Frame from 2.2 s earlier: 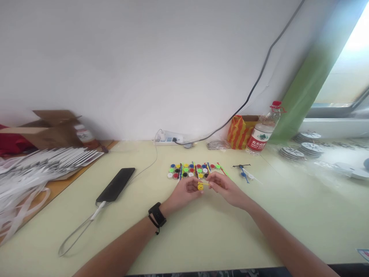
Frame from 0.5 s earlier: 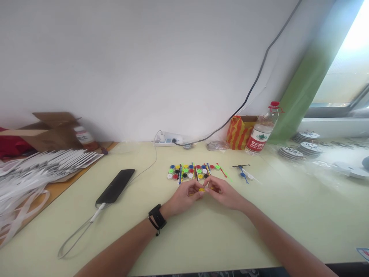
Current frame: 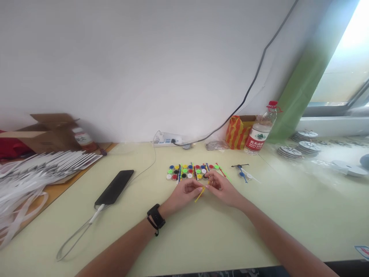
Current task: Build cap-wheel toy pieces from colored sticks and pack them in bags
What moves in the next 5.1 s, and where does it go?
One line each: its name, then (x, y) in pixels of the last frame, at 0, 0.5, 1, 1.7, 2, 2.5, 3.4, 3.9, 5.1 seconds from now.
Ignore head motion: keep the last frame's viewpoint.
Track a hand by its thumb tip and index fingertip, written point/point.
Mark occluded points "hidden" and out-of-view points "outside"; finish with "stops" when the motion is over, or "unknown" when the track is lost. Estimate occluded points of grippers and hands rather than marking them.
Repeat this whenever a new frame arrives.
yellow cap-and-stick toy: (201, 192) (204, 188) (203, 189) (201, 187) (202, 185) (202, 191) (200, 185) (202, 188) (217, 171)
left hand: (204, 190)/(203, 191) (202, 185)/(199, 184) (202, 185)/(199, 185) (202, 187)/(199, 185) (203, 188)/(201, 186) (202, 186)/(202, 185) (200, 183)/(198, 182) (202, 186)/(201, 185) (197, 179)/(203, 183)
right hand: (206, 185)/(205, 180) (206, 183)/(205, 189) (205, 184)/(202, 176) (207, 179)/(210, 191) (203, 188)/(200, 178) (206, 189)/(202, 170) (207, 178)/(218, 196) (204, 187)/(202, 180) (217, 173)/(220, 177)

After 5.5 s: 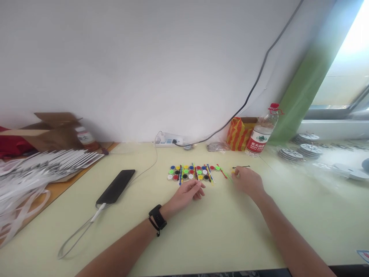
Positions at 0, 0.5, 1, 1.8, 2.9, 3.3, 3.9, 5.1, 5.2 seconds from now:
green cap wheel: (217, 168) (217, 168) (217, 168) (217, 168) (217, 168) (217, 168) (217, 168) (213, 187) (210, 190)
left hand: (202, 183)/(205, 190) (205, 188)/(206, 194) (207, 191)/(206, 196) (207, 194)/(206, 198) (208, 195)/(207, 199) (208, 195)/(207, 199) (208, 195)/(207, 199) (207, 200)/(208, 194) (207, 202)/(209, 191)
right hand: (235, 175)/(237, 178) (232, 175)/(230, 176) (231, 175)/(229, 177) (226, 175)/(221, 171) (226, 175)/(221, 174) (228, 173)/(222, 171) (226, 173)/(221, 172) (224, 182)/(225, 186) (222, 185)/(222, 189)

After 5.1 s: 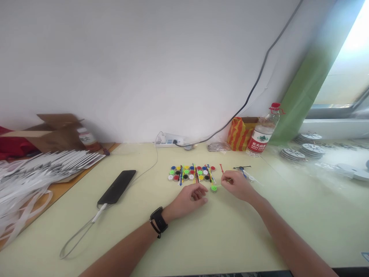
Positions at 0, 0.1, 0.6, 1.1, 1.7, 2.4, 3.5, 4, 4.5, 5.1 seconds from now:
green cap wheel: (214, 188) (211, 190) (210, 193) (207, 198) (204, 194) stops
green stick: hidden hidden (211, 190) (201, 199) (200, 197) stops
right hand: (225, 182)/(226, 187) (223, 185)/(223, 189) (215, 191)/(214, 195) (209, 192)/(204, 192) (206, 193)/(202, 190) (206, 194)/(203, 193) stops

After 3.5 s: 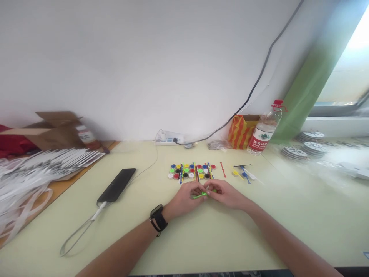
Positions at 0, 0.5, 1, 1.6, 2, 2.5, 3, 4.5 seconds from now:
left hand: (208, 198)/(209, 196) (207, 198)/(208, 195) (207, 197)/(209, 195) (208, 196)/(208, 195) (207, 196)/(208, 194) (208, 196)/(208, 194) (208, 195)/(208, 195) (204, 184)/(205, 186)
right hand: (207, 194)/(203, 194) (207, 194)/(204, 194) (207, 194)/(204, 194) (207, 193)/(203, 192) (207, 193)/(203, 190) (207, 192)/(203, 189) (207, 192)/(203, 190) (207, 190)/(204, 185)

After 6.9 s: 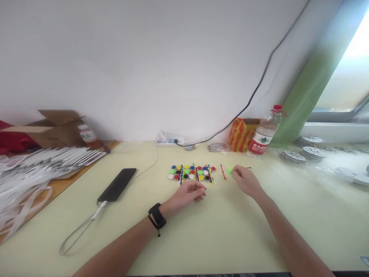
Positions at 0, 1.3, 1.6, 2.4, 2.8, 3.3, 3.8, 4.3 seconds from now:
red stick: (223, 172) (224, 170) (222, 171) (227, 170) (219, 189) (207, 194) (203, 193) (199, 187)
red cap wheel: (213, 168) (213, 168) (213, 168) (220, 170) (215, 198) (207, 198) (205, 194) (203, 188)
left hand: (206, 190)/(206, 193) (207, 193)/(207, 196) (207, 193)/(207, 196) (207, 194)/(207, 196) (211, 204)/(210, 195) (210, 202)/(212, 197) (208, 198)/(206, 197) (207, 193)/(208, 189)
right hand: (232, 173)/(236, 178) (223, 176)/(223, 176) (227, 174)/(222, 174) (233, 175)/(225, 173) (226, 183)/(220, 188) (216, 188)/(210, 189) (211, 184)/(208, 185) (208, 187)/(204, 187)

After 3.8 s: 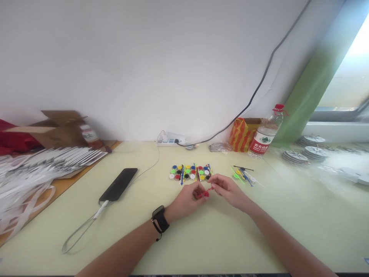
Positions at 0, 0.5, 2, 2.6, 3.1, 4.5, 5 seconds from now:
red stick: (204, 193) (200, 187) (199, 195) (207, 191) (205, 189) (208, 186) (215, 179)
red cap wheel: (206, 194) (204, 188) (203, 194) (204, 185) (204, 186) (207, 188) (213, 178)
left hand: (209, 198)/(207, 196) (208, 193)/(208, 189) (208, 198)/(205, 196) (205, 188)/(204, 185) (204, 187)/(203, 184) (206, 186)/(205, 192) (207, 188)/(209, 191)
right hand: (212, 184)/(209, 185) (209, 187)/(205, 187) (208, 190)/(205, 189) (213, 181)/(209, 176) (208, 188)/(221, 199) (208, 193)/(207, 194) (217, 180)/(218, 184)

